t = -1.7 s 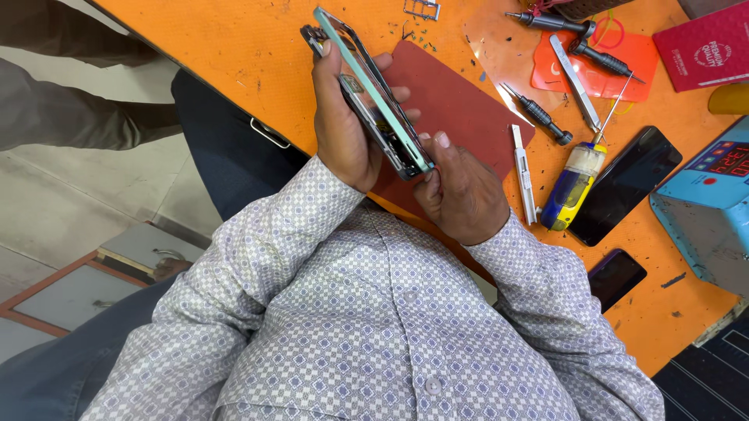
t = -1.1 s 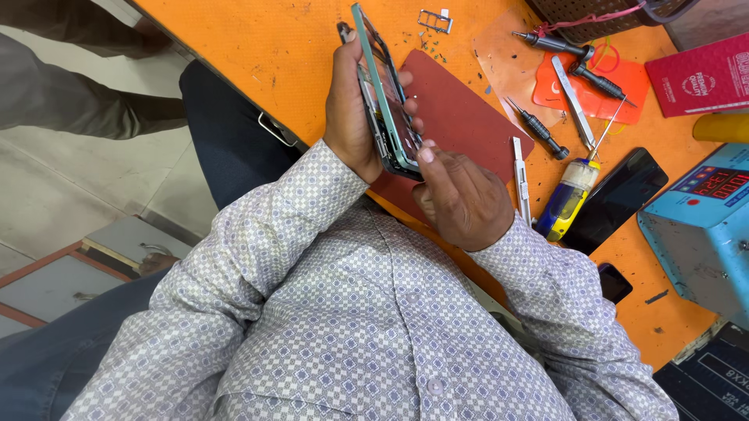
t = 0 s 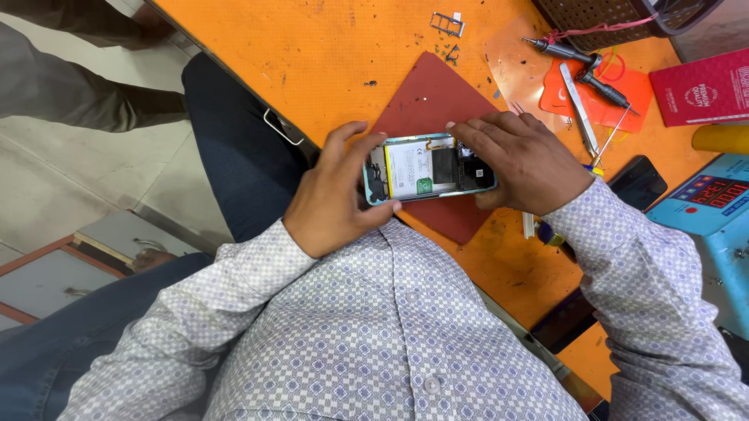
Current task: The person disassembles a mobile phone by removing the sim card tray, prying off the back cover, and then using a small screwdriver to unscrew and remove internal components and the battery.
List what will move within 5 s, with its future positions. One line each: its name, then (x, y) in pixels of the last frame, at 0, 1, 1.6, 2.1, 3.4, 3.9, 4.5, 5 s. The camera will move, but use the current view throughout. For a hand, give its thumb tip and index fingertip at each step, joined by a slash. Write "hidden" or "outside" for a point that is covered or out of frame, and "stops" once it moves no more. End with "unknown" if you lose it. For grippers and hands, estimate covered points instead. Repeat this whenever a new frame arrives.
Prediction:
opened phone body: (431, 166) (436, 179) (434, 180) (433, 177) (433, 177) (433, 177) (433, 177) (445, 175)
teal-edged phone midframe: (429, 166) (454, 147) (451, 148) (451, 146) (451, 145) (451, 144) (406, 55) (427, 16)
white and yellow phone battery: (408, 168) (428, 181) (426, 182) (426, 181) (426, 181) (426, 181) (426, 181) (444, 180)
left hand: (387, 209)/(377, 143) (399, 174)/(397, 159) (398, 174)/(395, 162) (396, 171)/(392, 160) (396, 166)/(393, 154) (395, 165)/(390, 154) (360, 37)/(369, 58) (429, 212)/(443, 150)
right hand: (482, 203)/(455, 125) (478, 191)/(467, 164) (470, 196)/(464, 163) (472, 194)/(462, 164) (471, 202)/(463, 160) (482, 199)/(467, 162) (511, 187)/(498, 174) (480, 197)/(472, 188)

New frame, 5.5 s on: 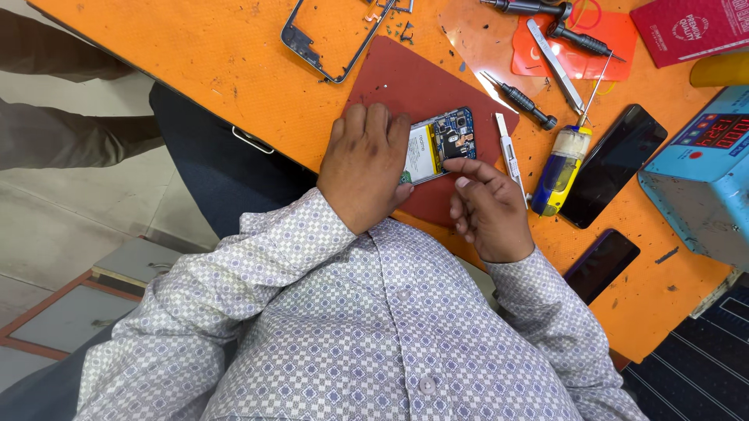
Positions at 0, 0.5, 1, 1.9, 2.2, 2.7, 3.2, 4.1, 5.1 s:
opened phone body: (421, 151) (422, 152) (402, 139) (396, 145) (396, 146) (395, 151) (386, 157) (402, 159) (392, 165)
white and yellow phone battery: (418, 154) (420, 157) (402, 160) (392, 163) (391, 166) (390, 169) (384, 172) (397, 186) (393, 189)
left hand: (403, 190)/(401, 126) (404, 192)/(403, 138) (397, 164)/(419, 131) (360, 102)/(434, 115) (367, 103)/(436, 116) (360, 111)/(428, 117) (350, 116)/(422, 124) (366, 166)/(421, 134) (344, 174)/(410, 125)
right hand: (462, 182)/(448, 169) (460, 176)/(447, 173) (440, 182)/(437, 162) (417, 170)/(418, 171) (411, 164)/(422, 166) (406, 174)/(412, 166) (404, 178)/(412, 173) (418, 176)/(422, 168) (425, 155)/(425, 152)

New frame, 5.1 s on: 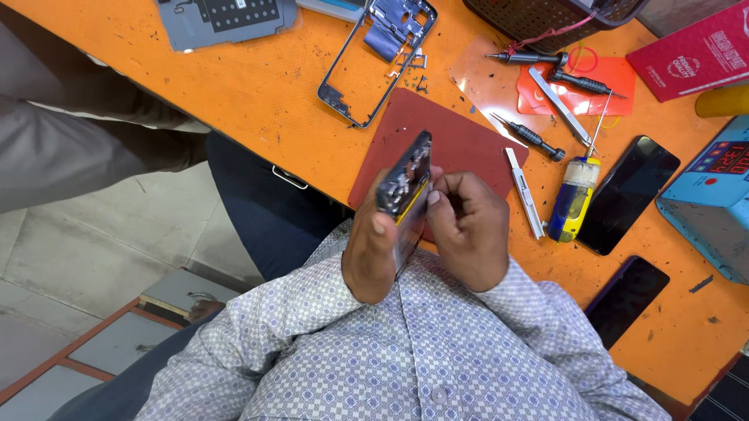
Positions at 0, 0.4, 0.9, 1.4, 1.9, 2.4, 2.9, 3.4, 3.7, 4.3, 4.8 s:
opened phone body: (408, 205) (391, 198) (389, 198) (401, 209) (409, 222) (416, 214) (412, 235) (418, 229) (416, 233) (433, 264) (431, 263)
white and yellow phone battery: (410, 226) (399, 219) (398, 218) (403, 234) (405, 244) (416, 233) (410, 259) (415, 250) (415, 255) (429, 282) (435, 277)
left hand: (365, 215)/(424, 169) (339, 216)/(404, 157) (334, 195)/(413, 162) (353, 190)/(432, 181) (370, 195)/(442, 202) (380, 214)/(440, 201) (357, 238)/(444, 228) (373, 229)/(442, 214) (368, 253)/(442, 217) (370, 277)/(462, 260) (376, 299)/(458, 249)
right hand: (439, 194)/(440, 191) (423, 219)/(429, 207) (434, 212)/(441, 205) (419, 230)/(427, 219) (424, 247)/(437, 243) (433, 236)/(444, 234) (432, 270)/(454, 271) (431, 257)/(437, 248) (446, 265)/(444, 255) (441, 307)/(450, 301) (447, 301)/(455, 289)

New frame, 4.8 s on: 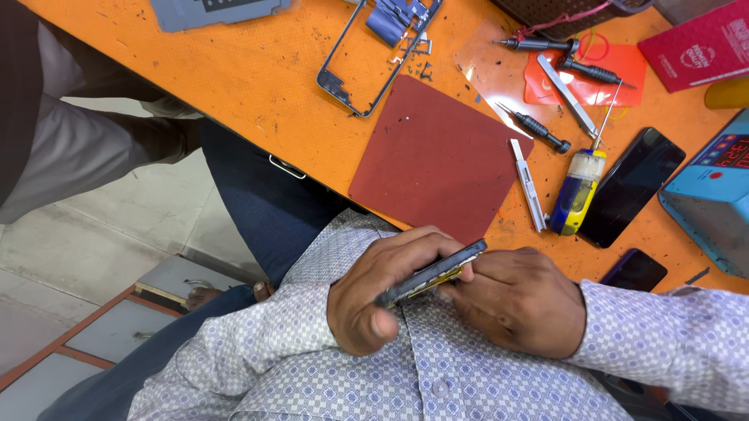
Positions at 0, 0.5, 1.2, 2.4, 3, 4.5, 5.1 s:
opened phone body: (432, 276) (413, 318) (420, 326) (388, 261) (406, 319) (387, 248) (409, 195)
white and yellow phone battery: (435, 284) hidden hidden (396, 279) (429, 311) (394, 274) (409, 195)
left hand: (371, 325)/(460, 255) (370, 384)/(435, 259) (369, 378)/(429, 264) (329, 285)/(431, 232) (346, 394)/(447, 274) (300, 211)/(421, 204) (403, 163)/(453, 153)
right hand: (447, 304)/(456, 293) (447, 317)/(449, 301) (458, 334)/(458, 315) (429, 269)/(437, 262) (454, 331)/(437, 308) (439, 261)/(444, 276) (436, 213)/(438, 189)

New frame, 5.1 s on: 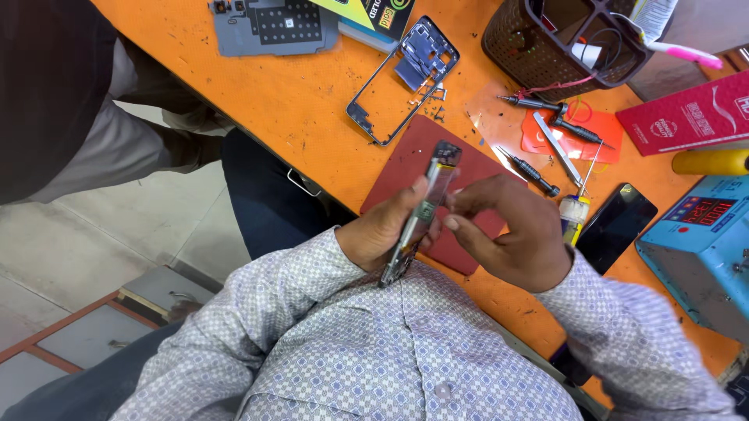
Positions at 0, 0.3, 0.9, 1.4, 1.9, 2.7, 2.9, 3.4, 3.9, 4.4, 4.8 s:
opened phone body: (421, 214) (424, 222) (433, 255) (425, 296) (416, 315) (422, 312) (416, 310) (411, 319) (414, 317) (382, 232) (384, 223)
white and yellow phone battery: (421, 214) (429, 211) (438, 230) (428, 282) (418, 288) (422, 285) (416, 287) (413, 287) (416, 285) (440, 212) (398, 322)
left hand: (423, 183)/(460, 184) (432, 197)/(443, 170) (452, 221)/(457, 178) (437, 225)/(457, 275) (416, 235)/(443, 296) (417, 232)/(440, 295) (426, 232)/(435, 296) (416, 243)/(443, 301) (402, 245)/(431, 288) (361, 174)/(421, 173) (345, 147)/(419, 175)
right hand: (449, 225)/(452, 206) (428, 229)/(425, 221) (429, 254)/(457, 272) (441, 244)/(458, 288) (431, 251)/(445, 288) (436, 249)/(447, 288) (432, 253)/(444, 294) (432, 252)/(443, 294) (446, 254)/(460, 296) (485, 228)/(476, 221) (437, 321)/(421, 305)

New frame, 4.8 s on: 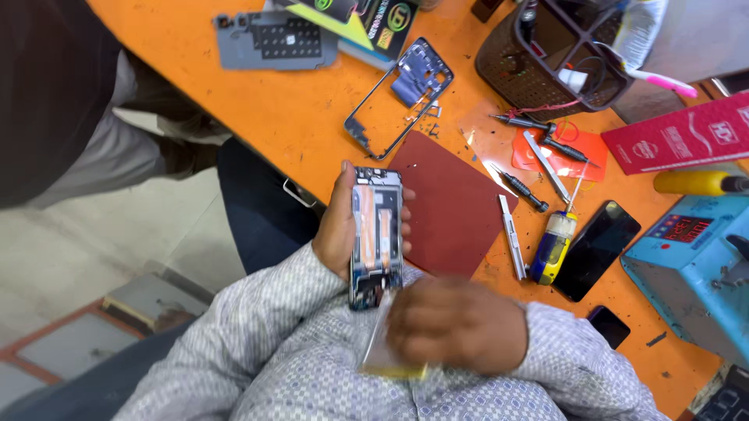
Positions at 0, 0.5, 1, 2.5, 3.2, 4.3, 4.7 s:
opened phone body: (376, 239) (350, 206) (397, 175) (391, 216) (403, 233) (403, 249) (396, 250)
white and yellow phone battery: (392, 339) (445, 98) (453, 108) stops
clear plastic film: (376, 228) (348, 197) (387, 175) (395, 226) (402, 245) (398, 268) (409, 297)
left hand: (339, 163)/(411, 193) (277, 147)/(373, 143) (301, 179)/(368, 143) (363, 184)/(424, 201) (371, 206)/(433, 223) (377, 211)/(433, 225) (348, 212)/(424, 228)
right hand: (428, 337)/(413, 322) (447, 114)/(439, 86) (448, 200)/(432, 156) (411, 315)/(413, 306) (414, 235)/(430, 234) (404, 267)/(419, 259) (423, 326)/(454, 321)

